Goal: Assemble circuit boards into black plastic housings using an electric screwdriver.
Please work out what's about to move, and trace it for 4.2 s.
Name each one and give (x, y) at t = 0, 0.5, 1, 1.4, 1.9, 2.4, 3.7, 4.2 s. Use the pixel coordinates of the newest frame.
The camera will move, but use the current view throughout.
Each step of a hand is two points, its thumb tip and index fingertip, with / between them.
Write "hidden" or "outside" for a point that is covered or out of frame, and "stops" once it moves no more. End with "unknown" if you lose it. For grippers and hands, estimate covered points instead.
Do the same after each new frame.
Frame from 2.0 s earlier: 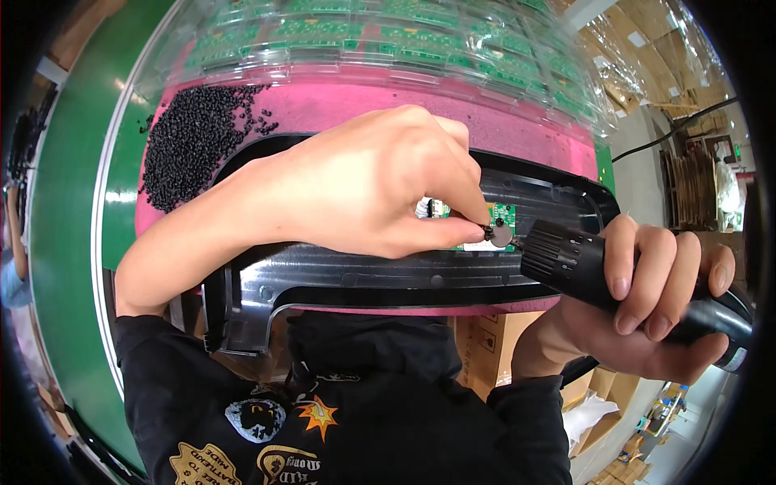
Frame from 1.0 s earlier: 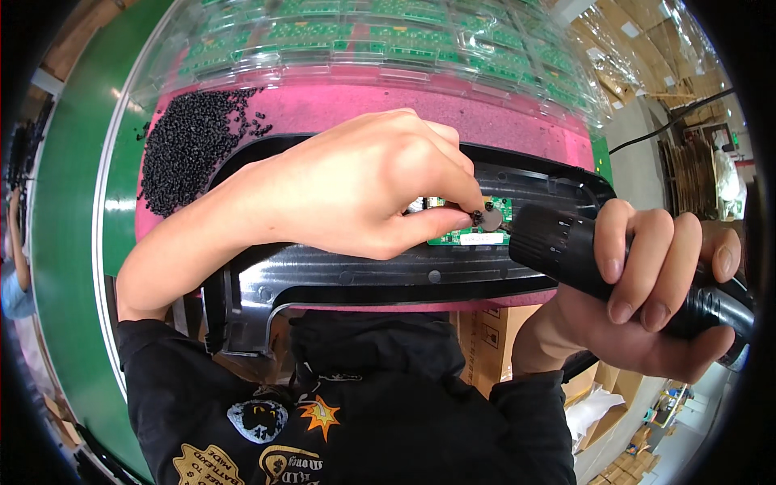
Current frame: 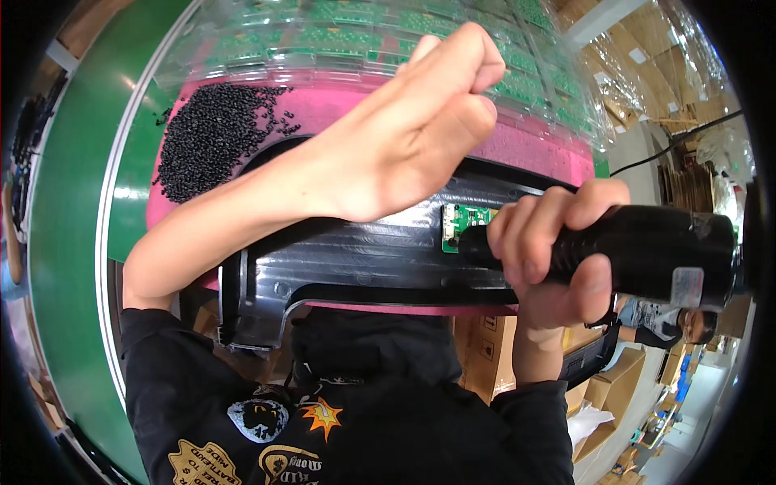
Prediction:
black electric screwdriver: (600, 249) (601, 206) (559, 156) stops
black plastic housing with circuit board: (406, 242) (406, 242) (438, 240) (251, 62) (45, 196) hidden (44, 257) (44, 257)
black plastic housing: (590, 356) (590, 356) (572, 364) (567, 365) (569, 361) (615, 330) (464, 221) (425, 239)
green circuit board: hidden hidden hidden hidden hidden hidden (534, 12) outside
left hand: (479, 115)/(471, 90) (446, 151)/(464, 121) (337, 164)/(333, 139) (67, 249)/(51, 232) (35, 259)/(39, 239) (55, 179)/(52, 122) (404, 149)/(420, 121) (383, 166)/(367, 141)
right hand: (609, 262)/(581, 201) (620, 193)/(574, 161) (681, 282)/(684, 245) (604, 332)/(612, 339) (561, 352)/(567, 357) (601, 346)/(602, 349) (560, 62)/(565, 36) (548, 43)/(521, 3)

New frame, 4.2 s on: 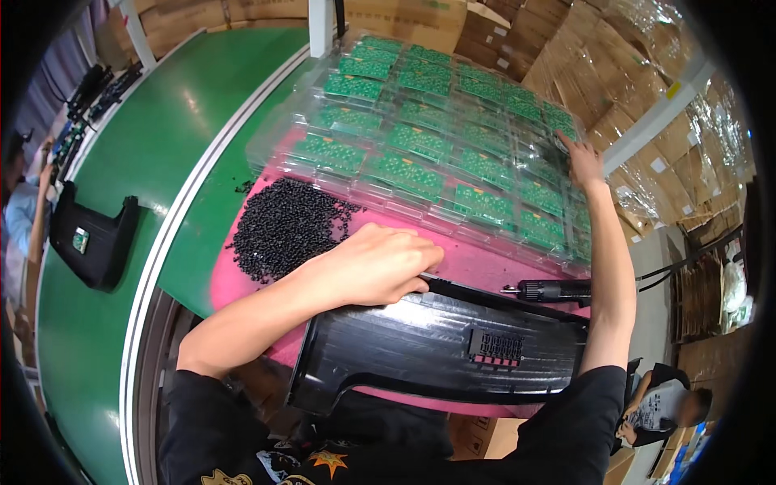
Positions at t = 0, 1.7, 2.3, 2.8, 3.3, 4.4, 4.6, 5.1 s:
black electric screwdriver: (558, 291) (558, 291) (558, 291) (558, 291) (579, 254) (614, 358) (605, 359) (607, 366)
green circuit board: (559, 121) (496, 341) stops
small black screws: hidden hidden hidden hidden (359, 239) (513, 324) (512, 326) (507, 321)
left hand: (424, 288)/(416, 266) (453, 351)/(479, 316) (465, 356)/(486, 315) (342, 244)/(361, 222) (354, 233)/(366, 222) (501, 325)/(504, 316) (498, 327)/(503, 315) (499, 319)/(505, 311)
right hand: (575, 170)/(557, 130) (512, 364)/(529, 329) (519, 366)/(534, 326) (610, 304)/(627, 276) (597, 251)/(598, 233) (675, 393)/(668, 345) (667, 398)/(663, 347) (661, 421)/(668, 355)

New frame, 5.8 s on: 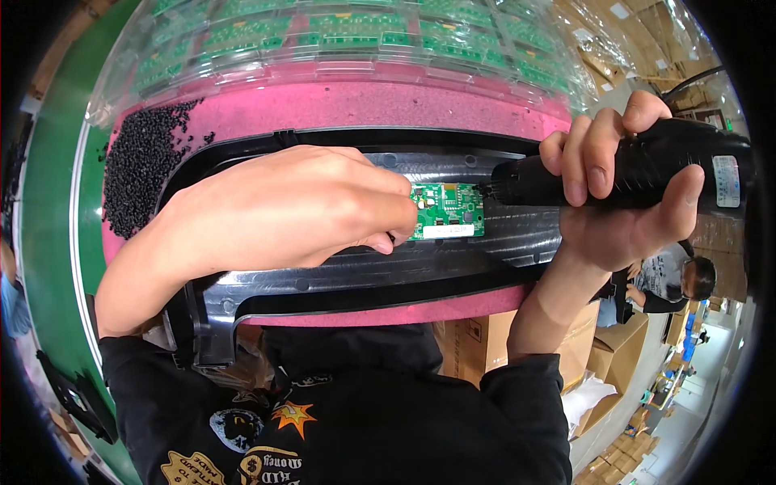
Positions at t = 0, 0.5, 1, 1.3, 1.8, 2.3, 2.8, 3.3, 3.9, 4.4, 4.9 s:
black electric screwdriver: (618, 172) (609, 156) (620, 277) (611, 294) (533, 176) (476, 109) (567, 211) (574, 217) (579, 240) (578, 252) (536, 237)
small black screws: hidden hidden (429, 209) (423, 197) (417, 196) (411, 194) (405, 192) (410, 216) (414, 222) (411, 244) hidden
left hand: (369, 246)/(374, 231) (362, 242)/(371, 223) (411, 220)/(410, 194) (400, 217)/(402, 192) (394, 172)/(376, 157) (375, 153)/(341, 149) (398, 211)/(372, 176) (399, 236)/(392, 195) (402, 246)/(390, 208) (384, 272)/(379, 222) (400, 198)/(374, 169)
right hand: (710, 182)/(629, 107) (675, 142)/(583, 81) unknown

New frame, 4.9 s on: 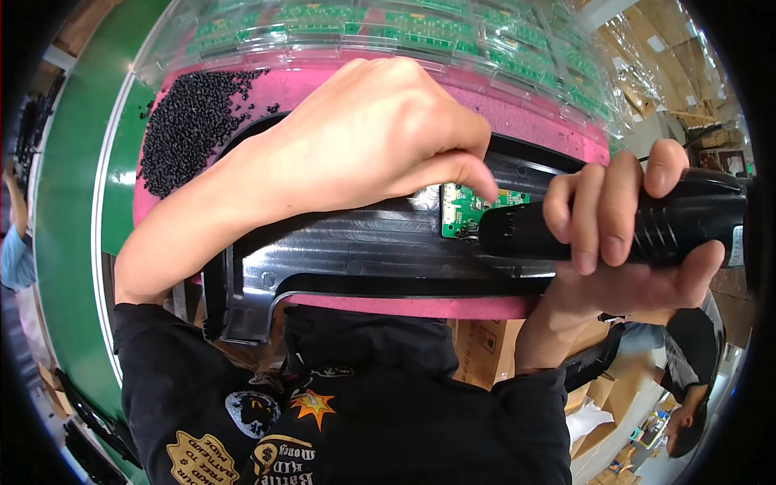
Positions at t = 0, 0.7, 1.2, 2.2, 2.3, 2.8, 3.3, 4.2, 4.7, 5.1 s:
black electric screwdriver: (612, 226) (607, 235) (610, 254) (652, 243) (648, 240) (641, 233) (650, 237) (577, 142) stops
black plastic housing: (406, 228) (406, 228) (406, 228) (406, 228) (406, 228) (406, 228) (406, 228) (452, 175) hidden (49, 185)
green circuit board: (481, 212) (481, 212) (481, 212) (481, 212) (481, 212) (481, 212) (481, 212) (441, 188) hidden (26, 186)
black plastic housing: (592, 358) (592, 358) (592, 358) (592, 358) (592, 358) (592, 358) (592, 358) (592, 358) (570, 363) (579, 358)
left hand: (470, 193)/(450, 163) (466, 170)/(452, 153) (431, 200)/(434, 180) (441, 217)/(459, 192) (440, 207)/(458, 191) (428, 189)/(446, 187) (435, 198)/(452, 191) (292, 120)/(284, 98) unknown
right hand: (725, 259)/(660, 164) (647, 377)/(588, 186) (670, 382)/(627, 209) (722, 273)/(680, 193) (720, 266)/(674, 189) (714, 267)/(652, 174) (701, 288)/(648, 196) (664, 304)/(677, 312) (553, 355)/(553, 370) (559, 351)/(557, 359)

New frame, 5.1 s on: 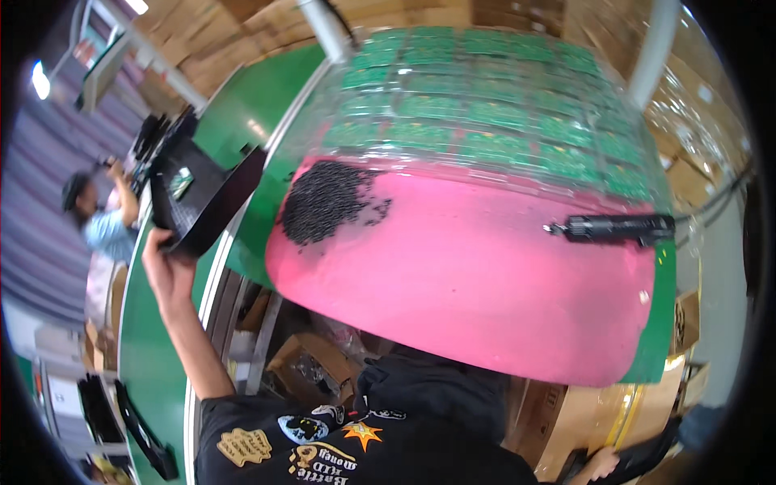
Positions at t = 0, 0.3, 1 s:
green circuit board: (181, 183) (186, 194) (205, 197)
black plastic housing: (630, 458) (631, 435) (610, 326)
left hand: (164, 228)/(172, 213) (178, 215)/(190, 214) (438, 184)/(457, 168)
right hand: (612, 451)/(608, 460) (615, 449)/(612, 457) (641, 420)/(646, 419)

